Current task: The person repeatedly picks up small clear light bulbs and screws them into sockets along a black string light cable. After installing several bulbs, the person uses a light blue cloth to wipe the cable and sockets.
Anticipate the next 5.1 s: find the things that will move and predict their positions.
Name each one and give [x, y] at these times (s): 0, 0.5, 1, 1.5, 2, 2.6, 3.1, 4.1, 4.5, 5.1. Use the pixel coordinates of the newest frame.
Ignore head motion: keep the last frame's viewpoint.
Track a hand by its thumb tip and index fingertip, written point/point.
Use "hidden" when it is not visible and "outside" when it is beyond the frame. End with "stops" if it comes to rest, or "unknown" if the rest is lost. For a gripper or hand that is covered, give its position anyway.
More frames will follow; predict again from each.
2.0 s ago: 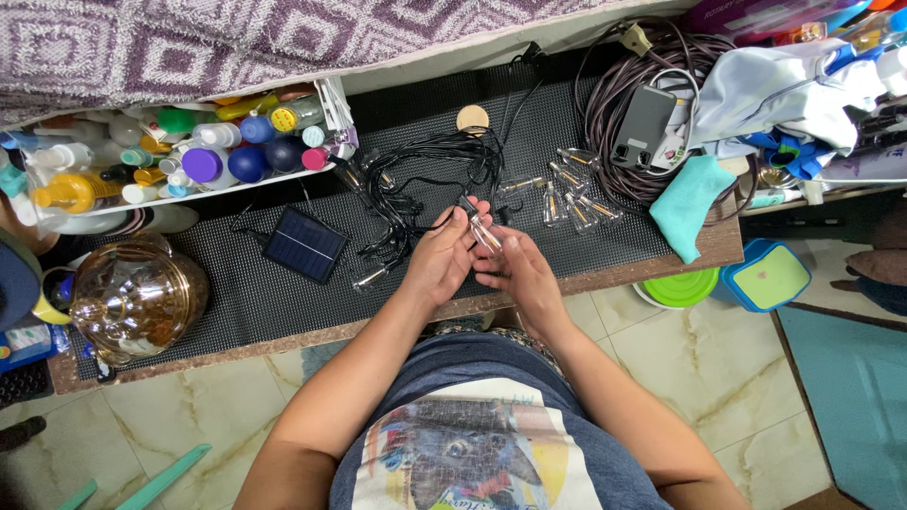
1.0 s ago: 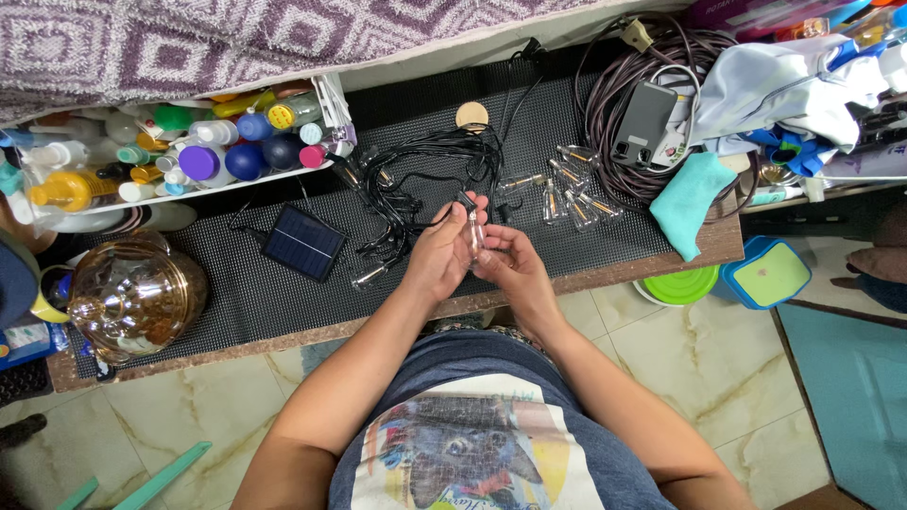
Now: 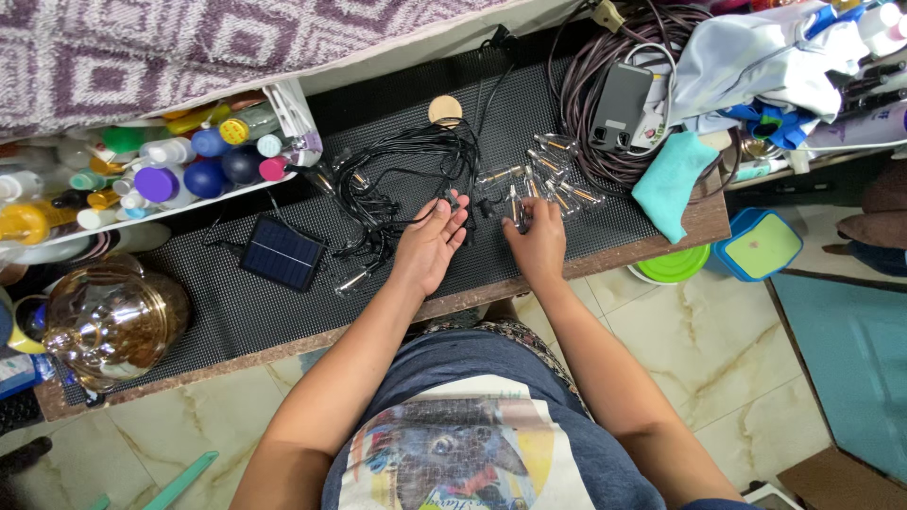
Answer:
black string light cable: [402, 171] [408, 171] [421, 176] [434, 173] [440, 179] [432, 178] [420, 181] [432, 175] [422, 172] [410, 174]
small clear light bulb: [351, 282] [351, 282] [351, 282] [351, 282] [378, 301] [394, 322] [432, 323] [497, 277] [473, 273] [459, 259]
left hand: [443, 202]/[456, 195] [451, 218]/[450, 207] [462, 229]/[463, 219] [459, 251]/[465, 235] [423, 277]/[408, 259] [446, 278]/[443, 268] [453, 257]/[465, 243] [460, 215]/[471, 201] [447, 213]/[458, 199] [438, 208]/[447, 194]
right hand: [506, 221]/[525, 203] [503, 222]/[527, 204] [488, 233]/[496, 214] [478, 232]/[480, 221] [479, 243]/[484, 234] [471, 263]/[477, 244] [482, 276]/[476, 255] [491, 259]/[498, 221] [485, 250]/[483, 228] [492, 240]/[478, 225]

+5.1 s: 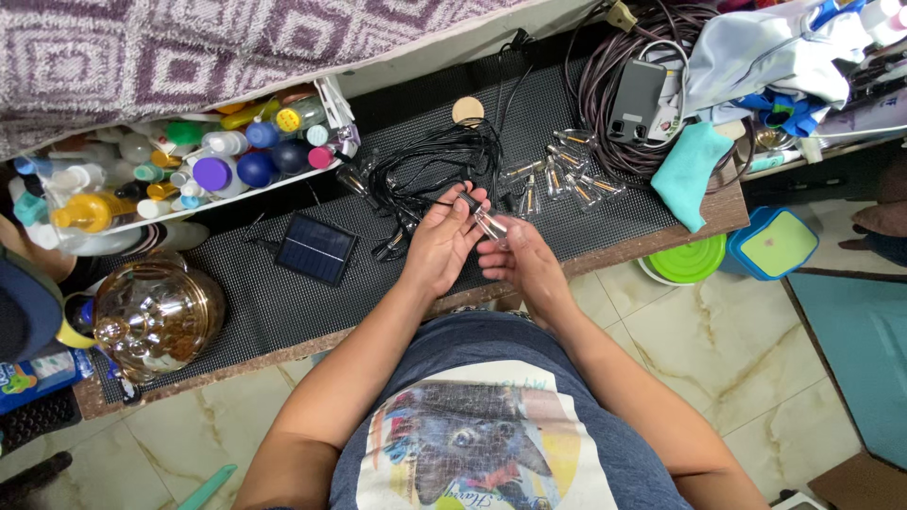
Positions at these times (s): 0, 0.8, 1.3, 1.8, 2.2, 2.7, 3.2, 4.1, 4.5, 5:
small clear light bulb: [493, 228] [494, 226] [503, 226] [501, 227] [501, 223] [499, 226] [498, 225] [495, 226] [504, 224] [533, 212]
right hand: [512, 231]/[497, 218] [511, 234]/[502, 218] [506, 245]/[515, 208] [500, 250]/[513, 215] [523, 228]/[509, 218] [500, 249]/[513, 213] [518, 230]/[508, 218] [510, 233]/[498, 223] [501, 249]/[513, 221] [525, 232]/[542, 217]

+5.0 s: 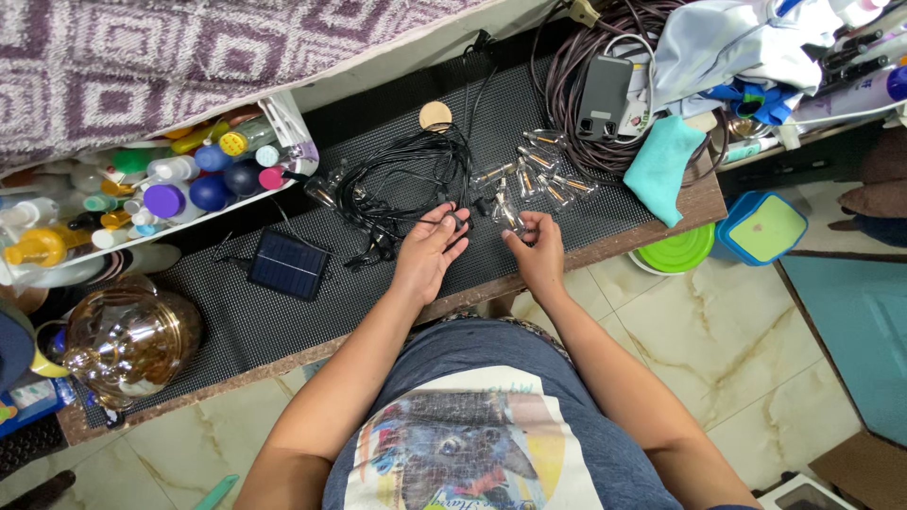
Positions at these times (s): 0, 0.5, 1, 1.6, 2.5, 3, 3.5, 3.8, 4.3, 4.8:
black string light cable: [404, 178] [413, 183] [413, 186] [424, 181] [431, 189] [419, 191] [417, 189] [417, 187] [414, 185] [409, 185]
small clear light bulb: [510, 215] [532, 196] [530, 190] [508, 199] stops
small clear light bulb: [363, 258] [363, 258] [363, 258] [363, 258] [415, 261] [405, 269] [427, 268] [441, 276] [471, 258] [473, 254]
left hand: [449, 218]/[455, 208] [460, 233]/[454, 228] [459, 244]/[451, 236] [450, 263]/[447, 242] [412, 272]/[408, 260] [405, 251]/[416, 257] [432, 257]/[426, 233] [439, 249]/[446, 239] [443, 239]/[453, 242] [443, 221]/[470, 218]
right hand: [506, 234]/[524, 218] [518, 214]/[539, 207] [522, 203]/[540, 201] [472, 248]/[472, 230] [452, 269]/[445, 244] [446, 284]/[440, 244] [451, 247]/[450, 244] [452, 231]/[453, 220] [473, 264]/[472, 239] [489, 243]/[467, 242]

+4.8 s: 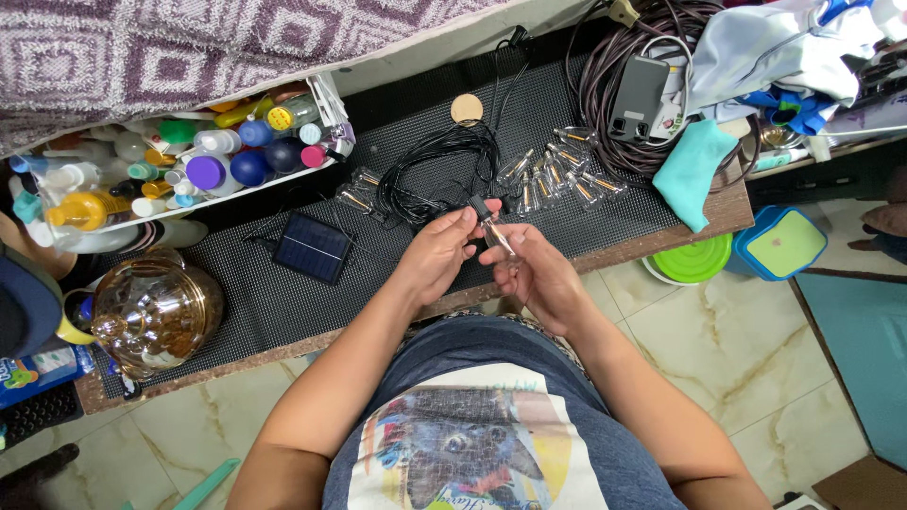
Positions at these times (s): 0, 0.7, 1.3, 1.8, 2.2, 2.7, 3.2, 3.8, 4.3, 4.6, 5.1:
right hand: [516, 234]/[494, 233] [521, 229]/[494, 222] [493, 251]/[508, 222] [522, 233]/[491, 223] [500, 250]/[505, 223] [519, 235]/[497, 227] [491, 252]/[515, 219] [512, 239]/[504, 224] [493, 257]/[511, 222] [511, 240]/[503, 226] [491, 258]/[509, 219]

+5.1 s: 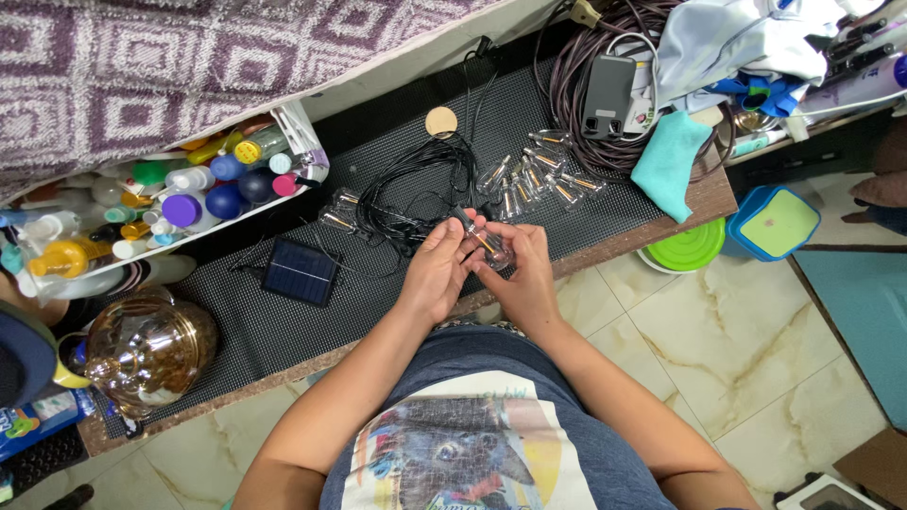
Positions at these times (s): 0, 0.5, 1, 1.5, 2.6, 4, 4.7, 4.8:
black string light cable: [417, 190] [420, 189] [422, 189] [428, 186] [436, 181] [463, 184] stops
small clear light bulb: [492, 248] [495, 247] [517, 243] [571, 183] [552, 176] stops
small clear light bulb: [337, 220] [337, 220] [337, 220] [337, 220] [337, 220] [388, 216] hidden hidden
small clear light bulb: [347, 198] [347, 198] [347, 198] [347, 198] [347, 198] [389, 197] hidden hidden
left hand: [453, 220]/[472, 215] [456, 218]/[475, 213] [460, 210]/[481, 210] [467, 189]/[484, 188] [468, 196]/[488, 198] [407, 231]/[409, 219] [410, 244]/[411, 236] [418, 256]/[412, 235]
right hand: [478, 266]/[491, 227] [494, 254]/[488, 232] [500, 266]/[507, 232] [552, 197]/[564, 185] [532, 216]/[545, 188] [495, 230]/[503, 211] [489, 228]/[498, 206] [486, 229]/[500, 203]

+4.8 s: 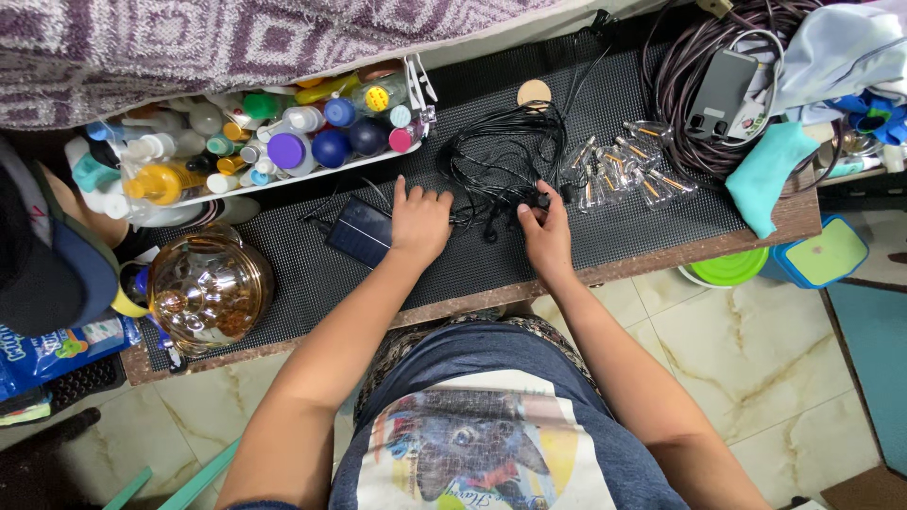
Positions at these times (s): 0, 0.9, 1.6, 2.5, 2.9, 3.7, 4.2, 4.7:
black string light cable: [502, 160] [489, 157] [485, 158] [472, 152] [465, 150] stops
small clear light bulb: hidden [461, 265] [440, 258] [522, 251] [519, 242] [526, 235] [521, 226] [524, 224]
small clear light bulb: hidden [481, 269] [524, 245] hidden hidden hidden hidden hidden
left hand: [447, 225]/[444, 203] [488, 228]/[487, 240] [468, 226]/[473, 217] [508, 212]/[524, 213] [504, 206]/[519, 215] [494, 196]/[511, 198] [490, 192]/[507, 191] [488, 191]/[504, 188]
right hand: [520, 208]/[538, 184] [500, 245]/[514, 232] [514, 254]/[527, 221] [531, 241]/[523, 235] [511, 242]/[521, 228] [516, 242]/[529, 216] [530, 234]/[528, 213] [513, 242]/[533, 206]

